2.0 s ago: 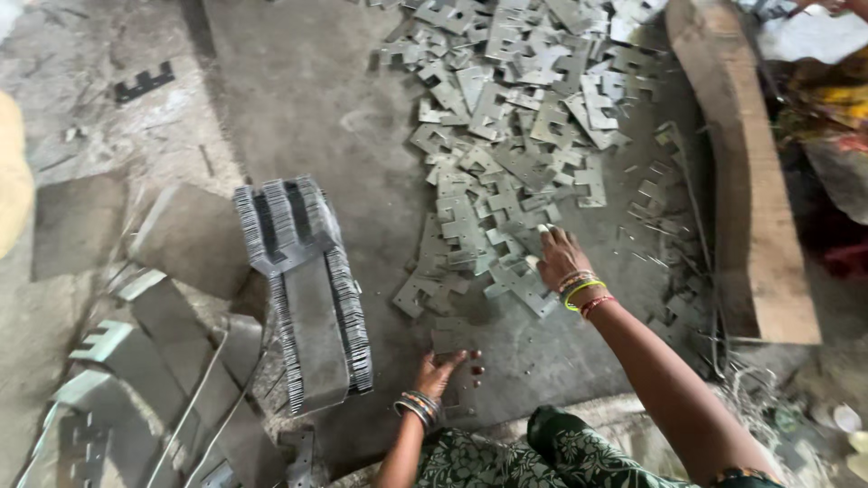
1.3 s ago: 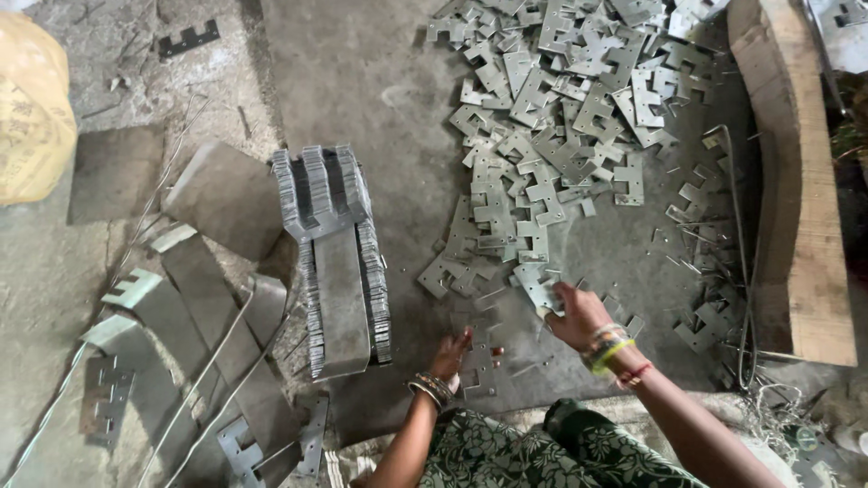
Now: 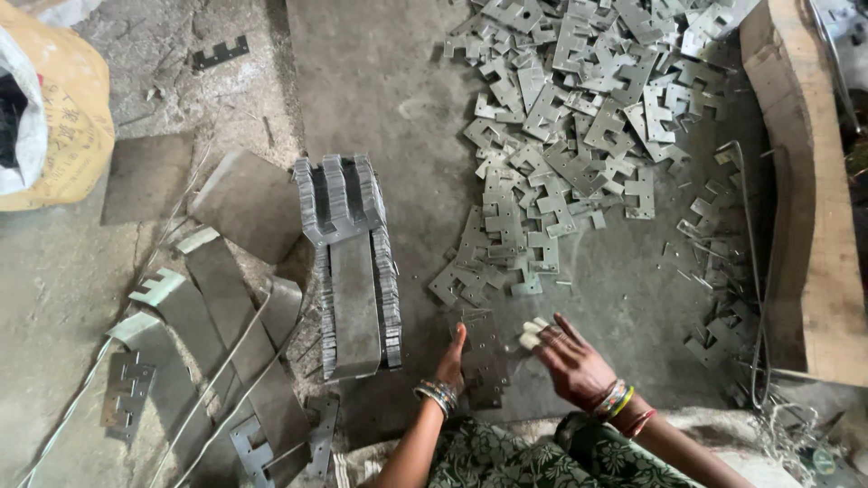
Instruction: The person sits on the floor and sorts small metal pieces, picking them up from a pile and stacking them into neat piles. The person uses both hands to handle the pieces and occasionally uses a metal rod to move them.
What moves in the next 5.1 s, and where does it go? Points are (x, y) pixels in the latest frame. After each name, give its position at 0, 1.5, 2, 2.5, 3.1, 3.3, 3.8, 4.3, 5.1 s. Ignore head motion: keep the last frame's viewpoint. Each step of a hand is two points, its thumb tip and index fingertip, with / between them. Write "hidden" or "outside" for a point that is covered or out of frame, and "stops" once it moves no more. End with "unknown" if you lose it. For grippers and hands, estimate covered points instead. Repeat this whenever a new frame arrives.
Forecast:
left hand: (465, 325)/(471, 332) (501, 357)/(499, 355) (492, 349)/(485, 338) (488, 337)/(483, 334) (493, 333)/(482, 334) (491, 326)/(484, 324) (473, 312)/(476, 310) (486, 320)/(489, 328) (472, 311)/(480, 307)
right hand: (556, 351)/(542, 333) (523, 272)/(541, 243) (549, 311)/(550, 281) (543, 299)/(542, 281) (534, 265)/(552, 229) (537, 281)/(546, 241) (560, 292)/(545, 271) (551, 303)/(547, 273) (544, 279)/(534, 259)

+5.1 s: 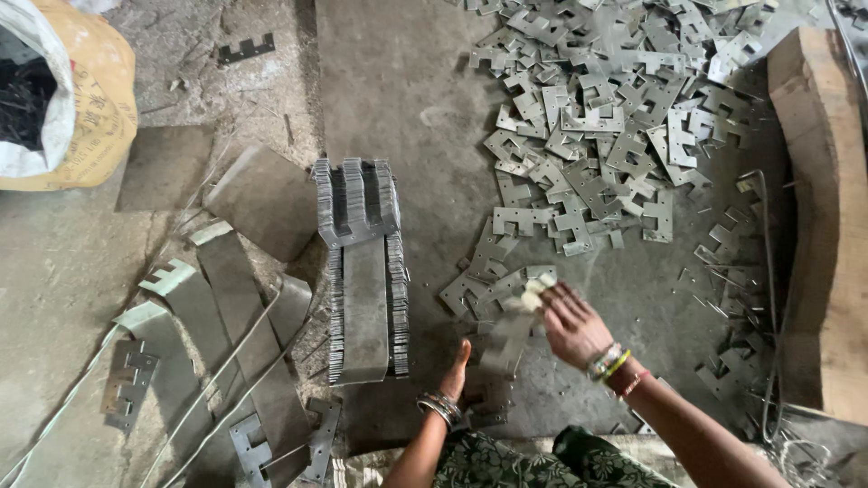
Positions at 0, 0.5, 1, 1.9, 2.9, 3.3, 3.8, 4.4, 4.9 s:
left hand: (469, 335)/(478, 329) (476, 341)/(477, 333) (480, 351)/(484, 347) (475, 350)/(478, 353) (497, 381)/(504, 377) (499, 376)/(498, 371) (500, 382)/(504, 378) (477, 350)/(488, 342) (487, 355)/(494, 350)
right hand: (545, 312)/(536, 291) (527, 295)/(538, 273) (646, 394)/(679, 381) (540, 360)/(543, 334) (530, 299)/(516, 269) (527, 266)/(510, 253) (503, 299)/(469, 282) (540, 341)/(533, 323) (537, 326)/(545, 306)

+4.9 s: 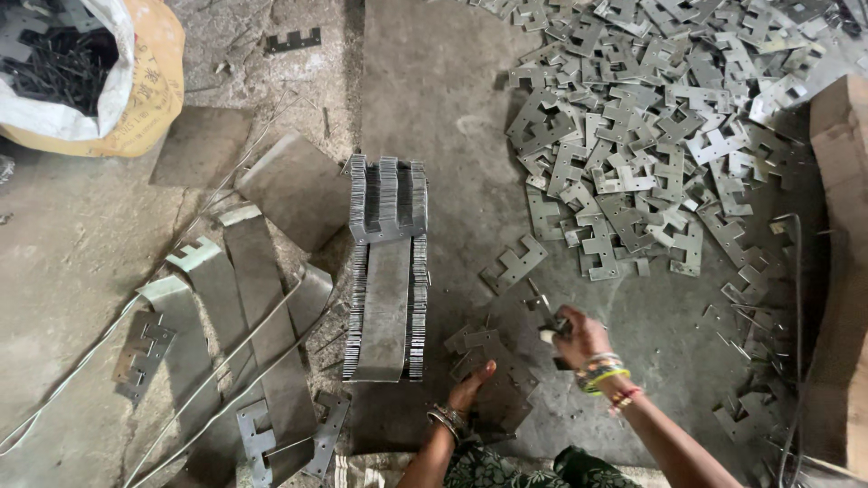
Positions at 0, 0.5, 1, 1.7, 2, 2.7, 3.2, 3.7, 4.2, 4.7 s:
stack of E-shaped metal plates: (496, 381) (495, 382) (494, 386) (482, 382) (455, 374) (482, 358) (516, 367) (543, 363) (509, 351) (540, 360)
left hand: (492, 361)/(498, 358) (492, 370)/(510, 365) (501, 379)/(512, 374) (468, 377)/(487, 368) (446, 369)/(456, 360) (473, 351)/(480, 344) (522, 355)/(526, 355) (530, 353)/(534, 344) (468, 304)/(480, 300) (504, 326)/(514, 306)
right hand: (545, 339)/(555, 319) (531, 279)/(507, 259) (547, 295)/(533, 268) (535, 304)/(530, 269) (531, 242)/(526, 228) (693, 367)/(682, 350) (567, 380)/(563, 353) (543, 389)/(573, 337) (529, 380)/(545, 337) (547, 392)/(577, 342)

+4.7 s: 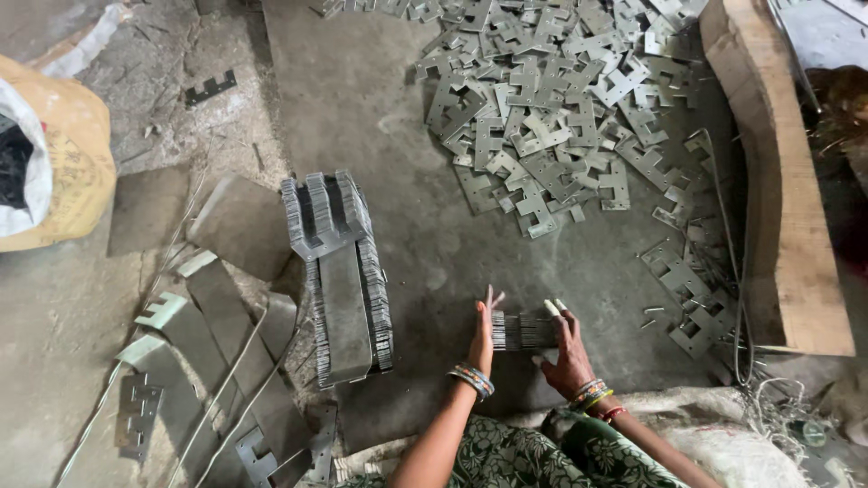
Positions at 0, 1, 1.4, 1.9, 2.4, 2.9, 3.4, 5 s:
stack of E-shaped metal plates: (523, 331) (529, 338) (517, 339) (521, 303) (337, 233) (336, 232) (329, 228) hidden
long bent metal rod: (734, 258) (734, 258) (734, 258) hidden hidden hidden hidden (736, 205)
left hand: (483, 308)/(491, 287) (495, 357)/(500, 323) (487, 348)/(500, 318) (410, 362)/(385, 343) (386, 332)/(365, 333) (380, 331)/(369, 336) (379, 335)/(366, 337) unknown
right hand: (537, 358)/(551, 306) (545, 361)/(556, 309) (540, 359)/(530, 309) (518, 309)/(518, 287) (345, 263)/(329, 231) (343, 258)/(319, 231) (332, 274)/(309, 230) (709, 292)/(726, 287)

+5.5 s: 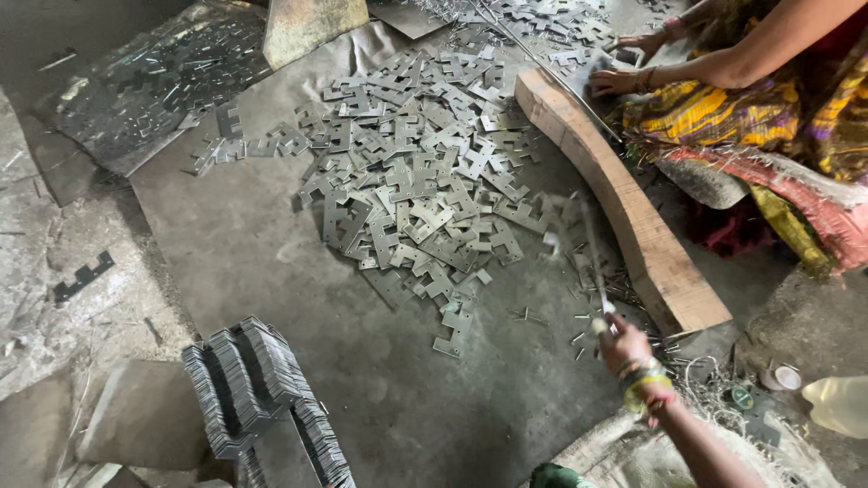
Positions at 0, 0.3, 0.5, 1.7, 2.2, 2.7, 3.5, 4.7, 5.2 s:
long bent metal rod: (594, 268) (610, 308) (622, 328) (536, 317) (476, 225) (504, 305) (409, 255) (520, 210) (512, 323)
right hand: (597, 322)/(607, 310) (634, 400)/(637, 372) (640, 426)/(646, 392) (580, 405)/(581, 370) (487, 273)/(488, 251) (548, 397)/(547, 362) (475, 302)/(472, 294) (517, 259)/(521, 237) (550, 427)/(554, 380)

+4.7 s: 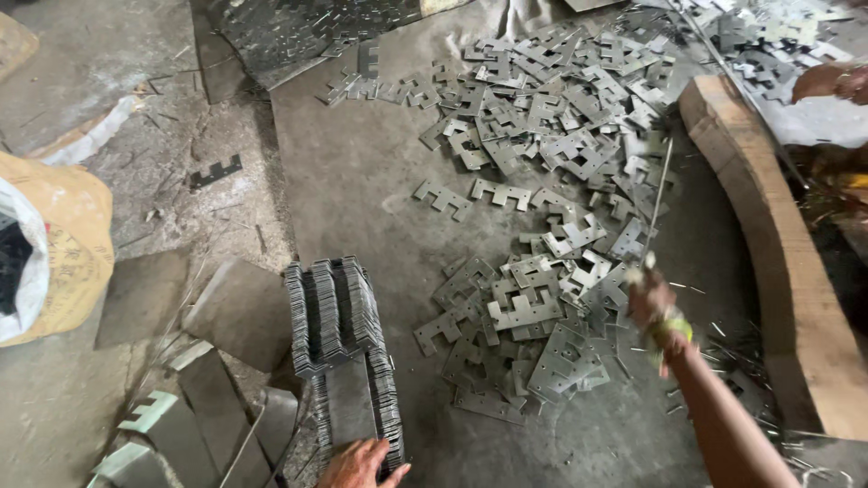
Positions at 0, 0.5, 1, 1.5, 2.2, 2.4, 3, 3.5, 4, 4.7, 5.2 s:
long bent metal rod: (654, 230) (605, 346) (512, 223) (575, 357) (648, 374) (696, 370) (728, 373) stops
small bunch of E-shaped metal plates: hidden hidden hidden hidden hidden hidden (576, 400) (573, 404) (556, 414) (475, 430) (503, 443)
left hand: (403, 468)/(384, 444) (407, 462)/(390, 441) (406, 459)/(385, 444) (407, 464)/(389, 448) (439, 466)/(412, 433) (522, 447)/(510, 421) (537, 425)/(547, 424) (540, 419)/(548, 419) (536, 404)/(537, 400) (477, 401)/(472, 397) (492, 409)/(495, 403)
right hand: (631, 281)/(643, 259) (616, 463)/(632, 418) (544, 301)/(548, 277) (629, 478)/(639, 436) outside/(675, 470) outside/(728, 459) (626, 344)/(599, 316) (637, 365)/(607, 328) (646, 369)/(633, 357) (551, 426)/(538, 399) (575, 404)/(569, 380)

